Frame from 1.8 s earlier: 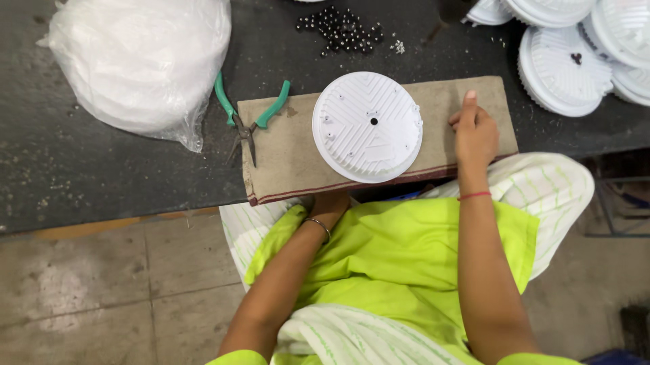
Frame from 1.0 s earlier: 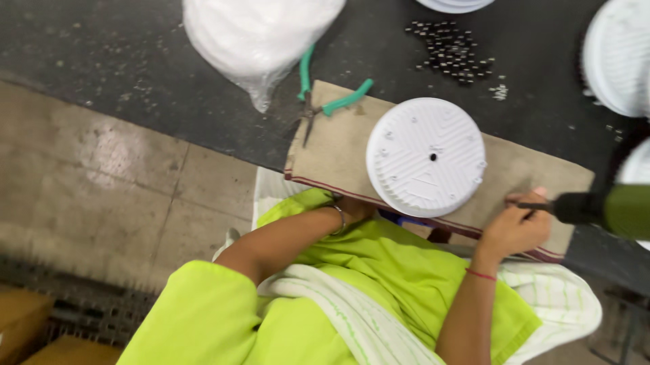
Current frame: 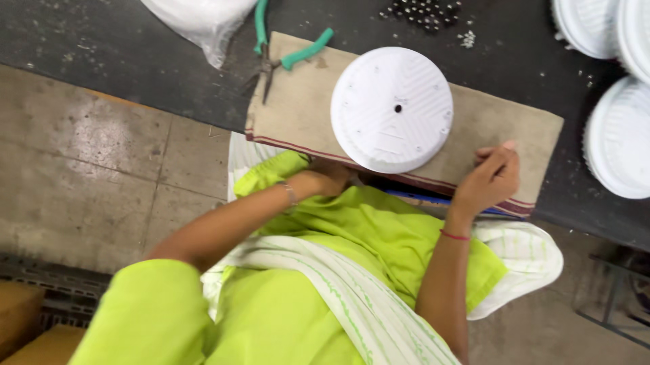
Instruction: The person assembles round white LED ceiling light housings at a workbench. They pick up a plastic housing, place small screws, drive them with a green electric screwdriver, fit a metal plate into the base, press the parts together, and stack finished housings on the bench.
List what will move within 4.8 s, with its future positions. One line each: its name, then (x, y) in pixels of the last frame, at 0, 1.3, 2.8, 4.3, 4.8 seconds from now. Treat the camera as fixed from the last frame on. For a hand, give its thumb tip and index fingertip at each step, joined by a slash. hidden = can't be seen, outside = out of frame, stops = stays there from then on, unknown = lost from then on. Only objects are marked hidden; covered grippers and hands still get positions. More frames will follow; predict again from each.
green electric screwdriver: (600, 88) (600, 88) (600, 88) (540, 8) (548, 18)
left hand: (352, 192)/(357, 183) (304, 151)/(309, 144) (361, 163)/(352, 71) (357, 158)/(347, 63) (355, 161)/(343, 67)
right hand: (509, 146)/(482, 157) (358, 233)/(352, 221) (438, 144)/(452, 120) outside/(464, 14) outside/(481, 8)

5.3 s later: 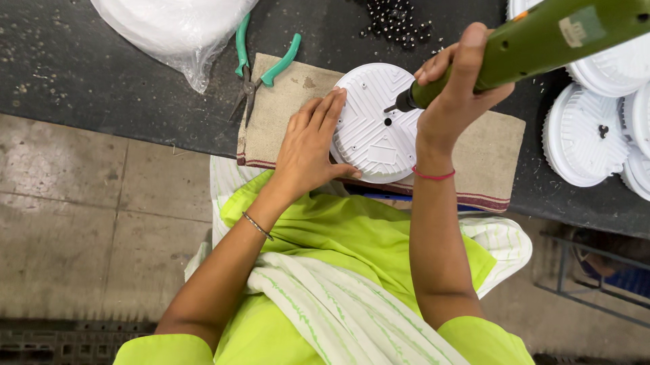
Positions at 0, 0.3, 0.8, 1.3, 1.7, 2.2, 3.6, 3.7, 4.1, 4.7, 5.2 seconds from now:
green electric screwdriver: (523, 49) (520, 51) (519, 44) (614, 111) (612, 193) (602, 183) (587, 173) (582, 171) (587, 117) (542, 66) (536, 60)
left hand: (355, 178)/(340, 90) (354, 174)/(340, 86) (355, 176)/(341, 88) (350, 100)/(346, 76) (382, 42)/(384, 32) (370, 30)/(374, 21) (388, 128)/(408, 115) (383, 130)/(408, 114) (377, 138)/(407, 116) (370, 137)/(398, 110) (369, 139)/(397, 111)
right hand: (474, 32)/(461, 45) (469, 33)/(463, 39) (468, 36)/(459, 44) (568, 98)/(588, 92) (590, 174)/(639, 164) (560, 173)/(589, 172) (545, 162)/(582, 157) (538, 160)/(571, 158) (534, 104)/(541, 109) (490, 48)/(489, 63) (483, 44)/(478, 63)

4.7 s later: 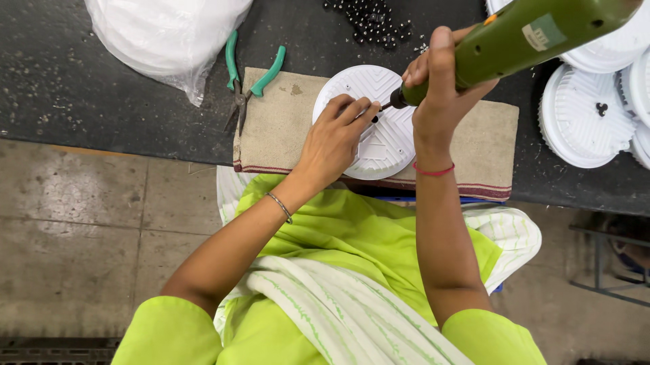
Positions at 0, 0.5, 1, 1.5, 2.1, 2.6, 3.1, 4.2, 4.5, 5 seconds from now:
round white ribbed light housing: (368, 122) (368, 122) (367, 121) (367, 123) (367, 124) (366, 120) (369, 131) (331, 73) (346, 116) (377, 127)
green electric screwdriver: (505, 47) (490, 41) (482, 41) (497, 49) (487, 52) (460, 14) (488, 58) (620, 74) stops
left hand: (353, 133)/(375, 105) (352, 135)/(374, 106) (355, 133)/(373, 104) (354, 135)/(374, 107) (353, 125)/(341, 82) (352, 124)/(341, 81) (347, 131)/(334, 90) (302, 157)/(319, 136) (306, 175)/(328, 164) (325, 152)/(340, 148)
right hand: (442, 34)/(444, 49) (434, 31)/(434, 49) (430, 33)/(434, 50) (436, 35)/(437, 50) (432, 36)/(431, 53) (410, 31)/(418, 41) (423, 37)/(421, 37) (463, 109)/(441, 113) (457, 104)/(438, 109) (438, 123)/(446, 110)

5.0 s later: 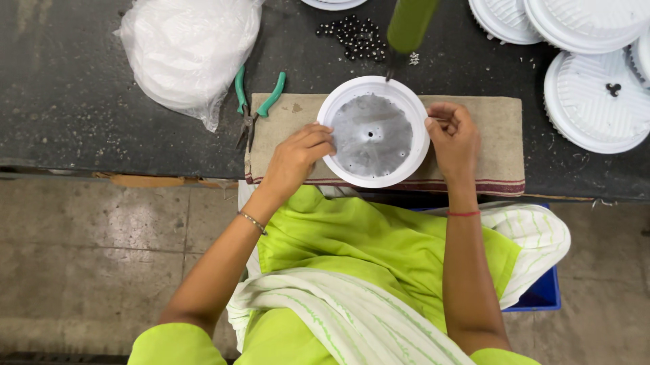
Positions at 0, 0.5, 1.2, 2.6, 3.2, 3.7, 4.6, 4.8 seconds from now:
white translucent diffuser disc: hidden hidden hidden hidden (314, 161) (360, 161) (353, 172) (371, 157)
left hand: (316, 156)/(329, 151) (312, 144)/(328, 139) outside unknown
right hand: (428, 121)/(435, 107) (433, 119)/(442, 109) (443, 118)/(445, 116) (444, 118)/(447, 114) (377, 178)/(390, 151) (417, 188)/(419, 177) (406, 199)/(410, 181) (424, 174)/(428, 159)

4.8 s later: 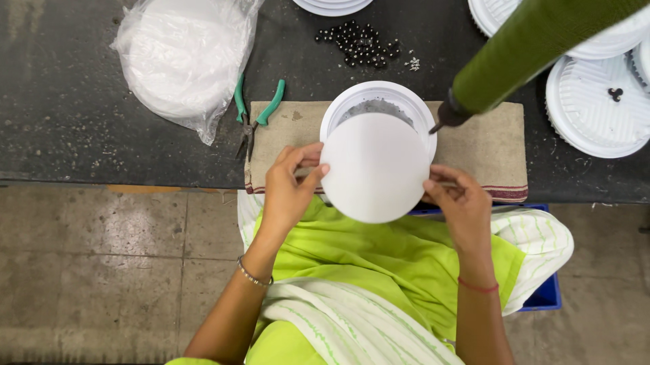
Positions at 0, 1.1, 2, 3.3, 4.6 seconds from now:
round white ribbed light housing: (378, 127) (378, 140) (379, 137) (352, 173) (351, 177)
white translucent diffuser disc: (374, 167) (379, 132) (380, 135) hidden hidden
left hand: (327, 169)/(322, 145) (341, 149)/(330, 117) (331, 116)/(329, 113) (340, 194)/(351, 176) (330, 198)/(346, 183)
right hand: (428, 184)/(432, 169) (426, 144)/(432, 128) (443, 154)/(434, 144) (378, 187)/(366, 157) (372, 189)/(360, 161)

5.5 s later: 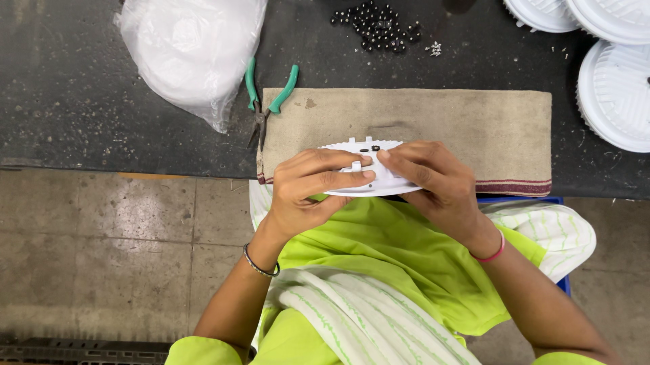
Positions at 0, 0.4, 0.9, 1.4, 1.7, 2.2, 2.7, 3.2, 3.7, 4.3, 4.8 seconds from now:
round white ribbed light housing: (370, 169) (370, 169) (370, 168) (371, 167) (372, 169) (380, 137) (343, 110) (408, 164) (407, 168) (399, 176) (403, 183)
tiny silver screw: hidden hidden hidden hidden hidden hidden hidden hidden hidden (440, 62) (420, 190)
left hand: (347, 194)/(367, 177) (349, 193)/(367, 176) (348, 192)/(367, 175) (349, 193)/(368, 176) (353, 192)/(371, 177) (359, 153)/(364, 136) (325, 96)/(315, 74) (379, 175)/(395, 160) (384, 185)/(407, 168) (378, 191)/(391, 153) (392, 195)/(401, 146)
right hand: (391, 183)/(383, 155) (390, 183)/(382, 154) (388, 183)/(383, 153) (389, 183)/(384, 153) (390, 183)/(385, 154) (394, 158)/(426, 108) (359, 150)/(412, 102) (464, 105)/(477, 91) (431, 48)/(431, 45) (443, 69)/(444, 62) (432, 197)/(423, 185)

